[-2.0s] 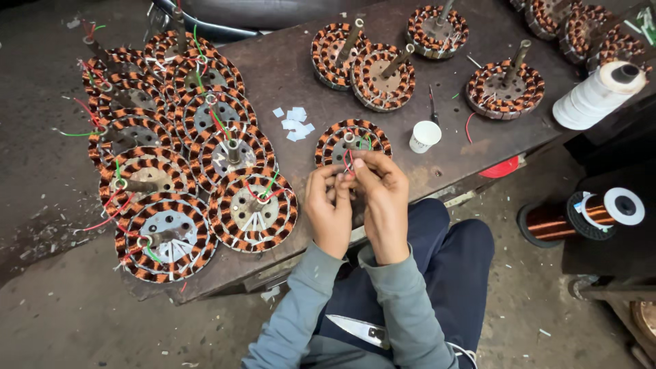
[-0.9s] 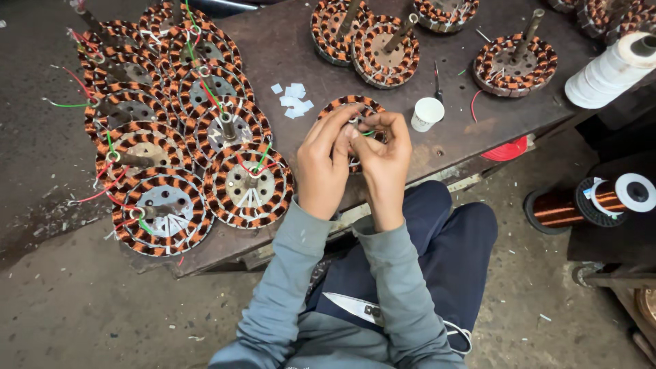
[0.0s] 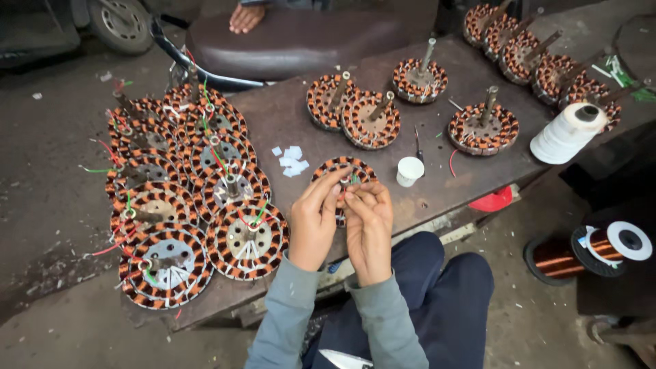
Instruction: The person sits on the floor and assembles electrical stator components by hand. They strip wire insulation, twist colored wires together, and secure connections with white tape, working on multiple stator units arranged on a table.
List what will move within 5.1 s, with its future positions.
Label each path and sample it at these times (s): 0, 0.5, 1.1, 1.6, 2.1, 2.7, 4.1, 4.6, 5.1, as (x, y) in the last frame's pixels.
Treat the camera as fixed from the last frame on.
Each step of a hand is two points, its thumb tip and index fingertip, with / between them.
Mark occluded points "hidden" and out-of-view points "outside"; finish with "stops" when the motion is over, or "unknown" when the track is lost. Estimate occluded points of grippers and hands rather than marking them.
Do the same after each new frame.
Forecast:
red lead wire: (343, 190) (346, 187) (343, 191) (348, 189) (353, 186) (325, 206) stops
green lead wire: (355, 179) (355, 179) (355, 179) (354, 181) (349, 189) (342, 200) (342, 249) (335, 252) (336, 254)
left hand: (336, 187)/(345, 168) (340, 186)/(349, 169) (336, 186)/(344, 169) (341, 183)/(344, 172) (333, 182)/(332, 173) (302, 227)/(291, 209) (337, 244)/(333, 236) stops
right hand: (353, 197)/(364, 184) (355, 196)/(367, 186) (355, 197)/(365, 188) (350, 193)/(359, 182) (337, 204)/(342, 183) (345, 226)/(340, 212) (351, 223)/(354, 224) (345, 230)/(349, 230) (347, 234)/(345, 231)

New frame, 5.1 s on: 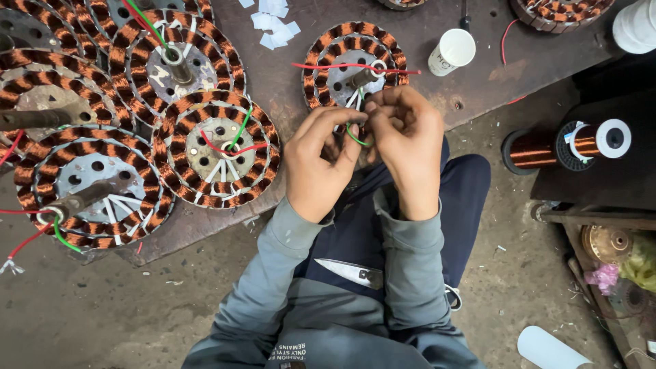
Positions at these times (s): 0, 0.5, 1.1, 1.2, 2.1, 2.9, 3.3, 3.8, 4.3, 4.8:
green lead wire: (356, 138) (356, 132) (349, 129) (346, 126) (350, 118) (353, 125) (356, 124) (358, 126) (362, 127) (374, 125)
left hand: (356, 129)/(357, 113) (354, 126)/(355, 110) (346, 127)/(353, 108) (345, 125)/(352, 108) (340, 119)/(344, 103) (351, 127)/(354, 117) (354, 127)/(357, 117) (355, 129)/(361, 119) (360, 127)/(365, 119) (365, 105)/(367, 89)
right hand: (374, 110)/(373, 106) (373, 98)/(377, 87) (370, 94)/(380, 98) (370, 92)/(380, 96) (368, 99)/(376, 103) (372, 108)/(379, 107) (377, 106)/(384, 106) (380, 105)/(387, 106) (386, 102)/(395, 103) (401, 115)/(409, 112)

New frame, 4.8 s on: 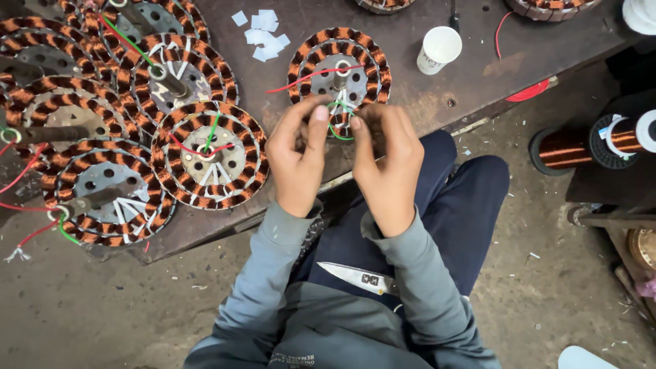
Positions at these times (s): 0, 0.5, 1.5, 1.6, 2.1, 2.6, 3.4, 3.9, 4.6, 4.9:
green lead wire: (338, 131) (338, 122) (365, 110) (366, 107) (364, 110) (362, 109) (356, 110) (351, 108) (340, 108) (344, 107)
left hand: (323, 113)/(326, 99) (342, 129)/(338, 114) (357, 123)/(324, 83) (356, 124)/(312, 82) (354, 124)/(315, 85) (355, 124)/(314, 84) (348, 121)/(321, 88) (347, 118)/(323, 91) (344, 116)/(319, 87) (343, 116)/(318, 86)
right hand: (356, 120)/(363, 116) (353, 131)/(358, 120) (383, 113)/(391, 117) (384, 114)/(394, 119) (377, 120)/(385, 125) (376, 119)/(385, 125) (362, 121)/(372, 121) (360, 120)/(369, 114) (361, 108)/(367, 100) (359, 110)/(366, 103)

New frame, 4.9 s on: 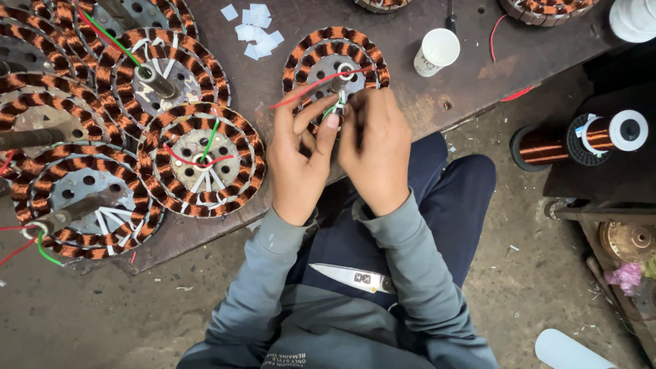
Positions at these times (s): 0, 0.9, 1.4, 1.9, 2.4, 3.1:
left hand: (333, 118)/(306, 86) (335, 120)/(305, 82) (330, 120)/(309, 96) (335, 124)/(313, 98) stops

